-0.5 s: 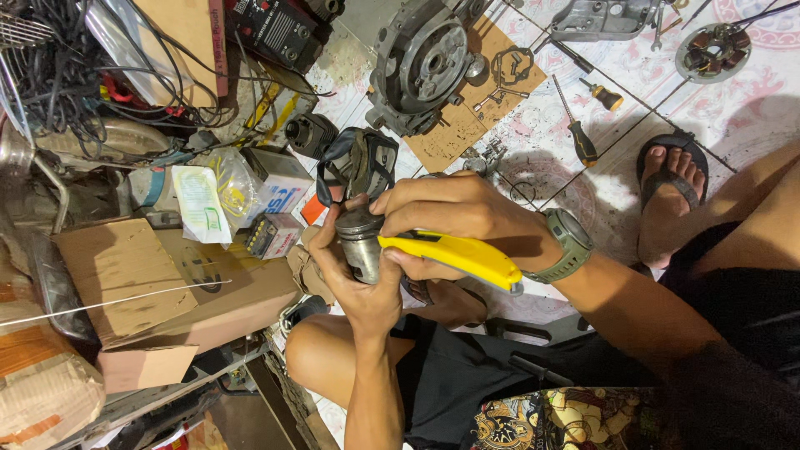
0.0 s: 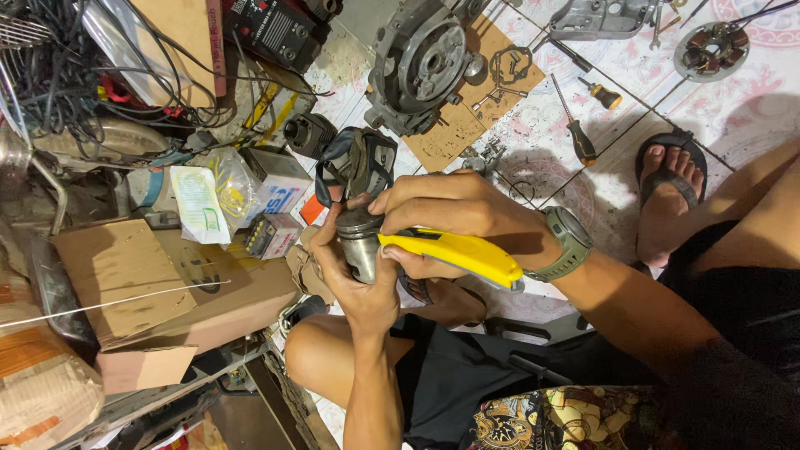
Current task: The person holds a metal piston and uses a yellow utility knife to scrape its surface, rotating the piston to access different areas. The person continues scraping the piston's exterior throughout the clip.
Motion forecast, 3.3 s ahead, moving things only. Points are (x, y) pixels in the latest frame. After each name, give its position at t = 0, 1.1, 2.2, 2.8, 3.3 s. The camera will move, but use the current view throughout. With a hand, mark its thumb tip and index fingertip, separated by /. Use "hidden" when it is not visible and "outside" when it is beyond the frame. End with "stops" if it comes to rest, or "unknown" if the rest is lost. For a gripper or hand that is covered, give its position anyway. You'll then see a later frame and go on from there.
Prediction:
yellow utility knife: (455, 254) (452, 243) (445, 264) (437, 260) (437, 265)
left hand: (394, 250)/(336, 212) (390, 248)/(329, 216) (393, 247)/(327, 226) (385, 249)/(321, 239) (392, 247)/(325, 236)

